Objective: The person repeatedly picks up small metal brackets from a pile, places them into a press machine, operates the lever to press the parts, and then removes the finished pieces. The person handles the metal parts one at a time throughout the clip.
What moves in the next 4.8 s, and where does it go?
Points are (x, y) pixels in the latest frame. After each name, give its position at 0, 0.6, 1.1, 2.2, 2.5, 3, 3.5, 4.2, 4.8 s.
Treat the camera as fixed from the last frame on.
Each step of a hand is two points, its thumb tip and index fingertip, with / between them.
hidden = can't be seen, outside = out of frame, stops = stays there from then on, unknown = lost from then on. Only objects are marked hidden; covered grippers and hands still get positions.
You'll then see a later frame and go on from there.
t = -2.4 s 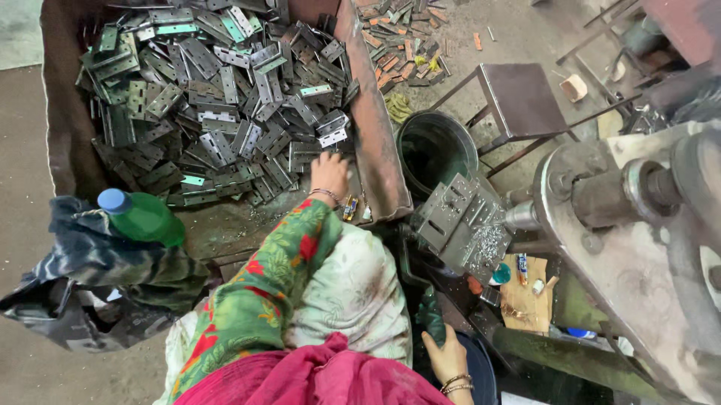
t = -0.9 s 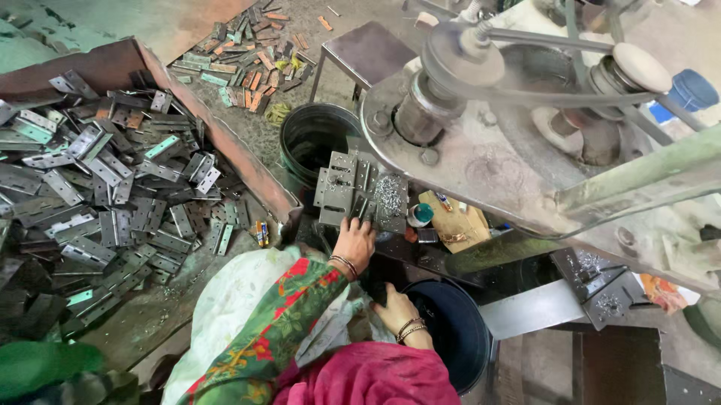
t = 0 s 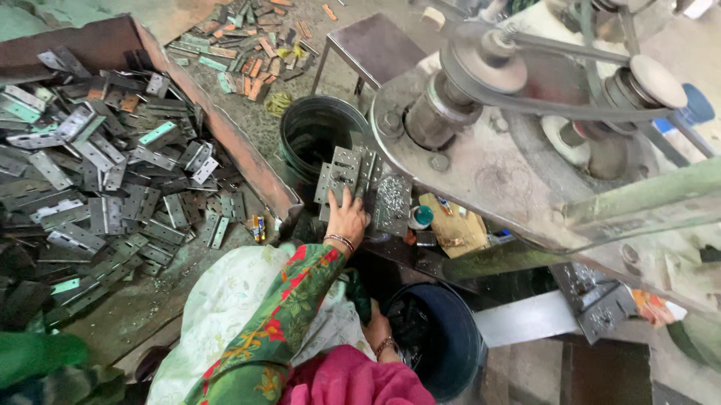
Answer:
press lever with green wrapped handle: (360, 301) (363, 298) (367, 300) (370, 295) (365, 284) (365, 284) (367, 299) (369, 294) (365, 301)
dark steel hinge: (364, 191) (366, 171) (365, 166) (353, 218) (384, 245) (361, 211) (364, 196) (367, 192) (367, 183)
left hand: (363, 220)/(362, 215) (362, 205)/(359, 199) (361, 200)/(358, 193) (353, 238)/(350, 230) (372, 249)/(369, 243) (355, 217)/(351, 211) (361, 218)/(358, 213) (358, 214)/(357, 211) (363, 203)/(359, 198)
right hand: (358, 315)/(371, 293) (357, 314)/(371, 290) (366, 312)/(378, 291) (366, 306)/(379, 289) (389, 269)/(395, 252) (365, 241)/(365, 222) (365, 313)/(378, 285) (366, 308)/(380, 285) (365, 314)/(378, 293)

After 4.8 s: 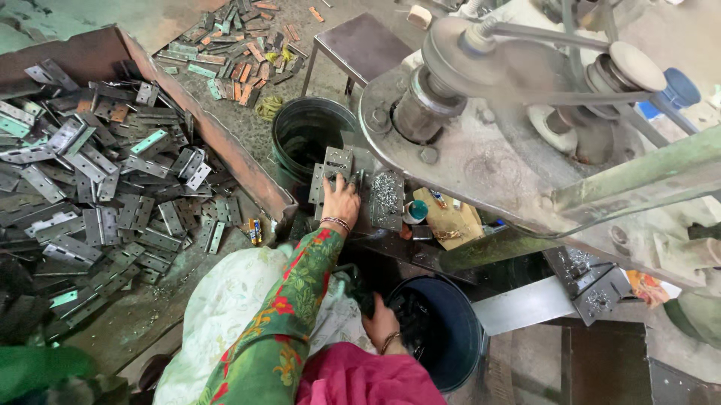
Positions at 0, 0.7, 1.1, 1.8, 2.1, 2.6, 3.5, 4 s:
press lever with green wrapped handle: (362, 297) (359, 300) (366, 288) (372, 287) (371, 282) (367, 283) (372, 285) (374, 285)
greenish steel hinge: (213, 236) (213, 236) (213, 236) (213, 236) (205, 223) (193, 228) (355, 209) (362, 186)
left hand: (356, 199)/(352, 196) (358, 200)/(355, 195) (355, 200)/(352, 194) (277, 190)/(273, 178) (229, 236)/(219, 229) (205, 231)/(189, 222) (356, 225)/(351, 217) (360, 209)/(356, 211)
right hand: (362, 310)/(375, 289) (357, 308)/(369, 287) (361, 304)/(372, 285) (371, 304)/(382, 285) (371, 299)/(383, 283) (367, 300)/(377, 283) (367, 295)/(381, 272) (368, 296)/(383, 271)

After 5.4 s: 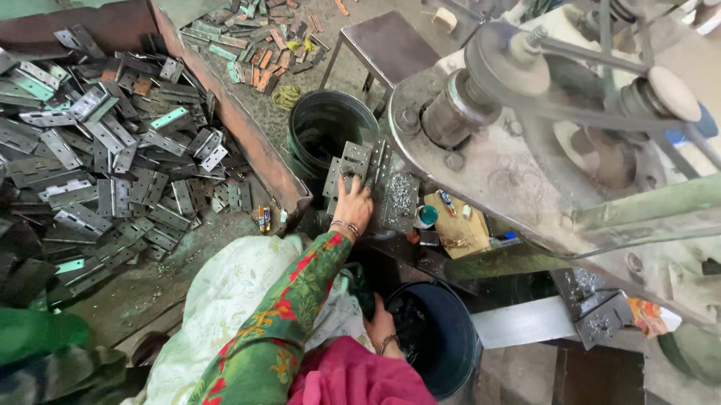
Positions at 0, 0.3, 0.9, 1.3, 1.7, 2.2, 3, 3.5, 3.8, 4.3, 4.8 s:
press lever with green wrapped handle: (364, 297) (365, 296) (367, 293) (358, 301) (375, 296) (372, 297) (367, 286) (372, 284) (372, 293) (366, 298) (360, 301)
greenish steel hinge: (377, 166) (374, 164) (378, 173) (376, 172) (374, 204) (370, 223) (366, 215) (373, 205) (376, 198) (375, 198) (373, 184)
left hand: (367, 207)/(365, 201) (368, 194)/(364, 192) (369, 189)/(367, 187) (369, 190)/(368, 188) (361, 229)/(356, 220) (357, 240)/(357, 228) (353, 211)/(355, 197) (363, 223)/(362, 221) (369, 215)/(367, 213) (371, 214)/(368, 214) (365, 205)/(363, 201)
right hand: (362, 311)/(378, 288) (362, 313)/(377, 291) (365, 311)/(378, 288) (359, 315)/(373, 290) (368, 305)/(379, 287) (366, 307)/(381, 287) (373, 238)/(370, 224) (368, 298)/(377, 273) (370, 309)/(384, 280) (366, 309)/(379, 287) (349, 313)/(364, 289)

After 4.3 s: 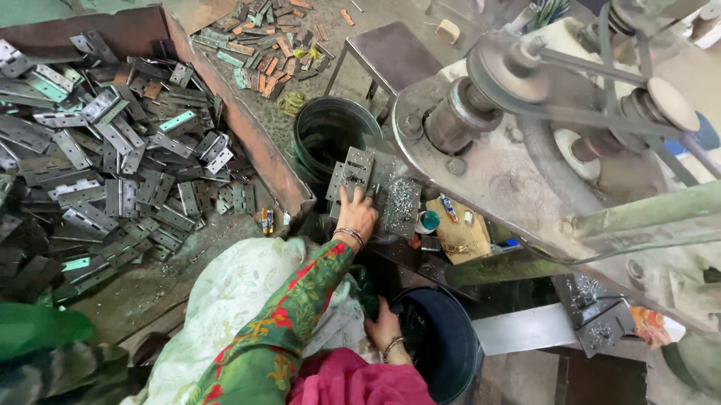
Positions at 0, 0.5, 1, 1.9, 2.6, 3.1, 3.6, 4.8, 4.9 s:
press lever with green wrapped handle: (367, 298) (361, 301) (362, 301) (359, 299) (384, 290) (387, 300) (383, 299) (378, 284) (381, 286)
greenish steel hinge: (377, 198) (376, 184) (378, 174) (376, 173) hidden hidden hidden hidden hidden
grey steel hinge: (189, 198) (189, 198) (189, 198) (189, 198) (189, 198) (169, 197) (162, 199) (389, 213) (392, 210)
left hand: (373, 214)/(370, 214) (367, 205)/(365, 202) (370, 190)/(367, 188) (370, 200)/(366, 189) (204, 227)/(204, 221) (195, 211)/(181, 195) (176, 210)/(160, 194) (368, 227)/(369, 211) (371, 224)/(373, 207)
right hand: (367, 309)/(380, 287) (351, 313)/(366, 289) (361, 313)/(374, 290) (357, 311)/(365, 286) (383, 307)/(396, 290) (381, 316)/(396, 291) (377, 316)/(393, 294) (375, 300)/(388, 286) (375, 301)/(389, 289)

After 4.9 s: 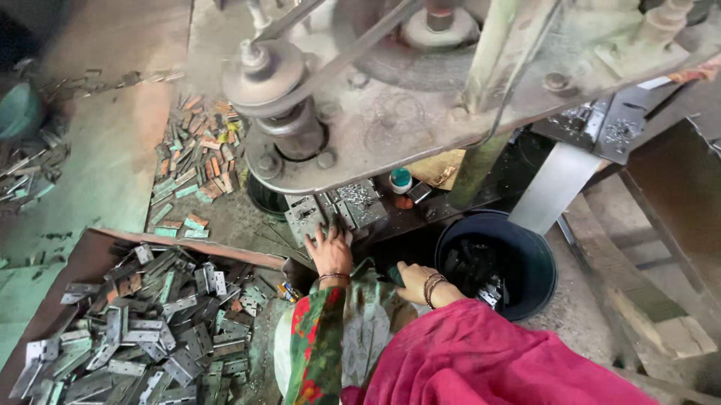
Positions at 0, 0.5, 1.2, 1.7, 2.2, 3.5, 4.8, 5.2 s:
press lever with green wrapped handle: (395, 275) (404, 284) (405, 285) (405, 277) (407, 274) (404, 278) (378, 262) (384, 262)
grey steel hinge: (338, 219) (338, 205) (337, 207) (337, 204) (330, 197) (325, 195) (337, 220) (339, 215)
left hand: (347, 234)/(338, 221) (349, 224)/(343, 223) (349, 219)/(341, 216) (348, 221)/(344, 225) (340, 216)/(338, 216) (338, 213)/(333, 211) (327, 227)/(316, 214) (357, 227)/(343, 220)
right hand: (397, 292)/(403, 271) (412, 296)/(408, 265) (411, 296)/(411, 268) (413, 291)/(411, 264) (410, 290)/(412, 264) (409, 292)/(410, 268) (363, 225)/(355, 212) (387, 262)/(381, 248)

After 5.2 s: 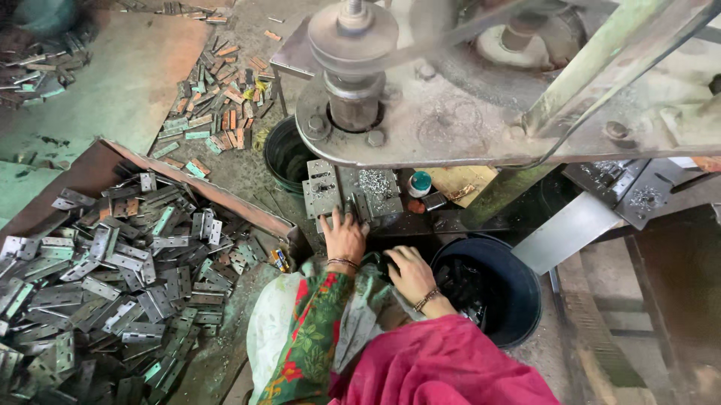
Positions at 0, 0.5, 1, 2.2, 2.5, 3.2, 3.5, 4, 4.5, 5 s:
press lever with green wrapped handle: (386, 266) (395, 287) (397, 290) (406, 282) (402, 276) (412, 283) (409, 288) (403, 284) (400, 280) (402, 292)
grey steel hinge: (357, 209) (351, 198) (347, 189) hidden hidden hidden hidden hidden hidden hidden
dark steel hinge: hidden hidden hidden hidden hidden (174, 282) (189, 284) (345, 210) (355, 206) (351, 193)
left hand: (367, 225)/(354, 215) (360, 212)/(350, 210) (348, 204)/(345, 200) (299, 215)/(290, 203) (239, 304)/(230, 298) (195, 292)/(186, 279) (206, 302)/(196, 281) (349, 218)/(335, 198) (363, 223)/(352, 218) (357, 217)/(352, 217)
right hand: (390, 266)/(388, 252) (397, 302)/(401, 273) (399, 299)/(405, 275) (407, 298)/(413, 278) (405, 293)/(412, 273) (414, 301)/(420, 275) (409, 305)/(415, 281) (399, 296)/(406, 271) (398, 293)/(406, 266) (405, 303)/(409, 276)

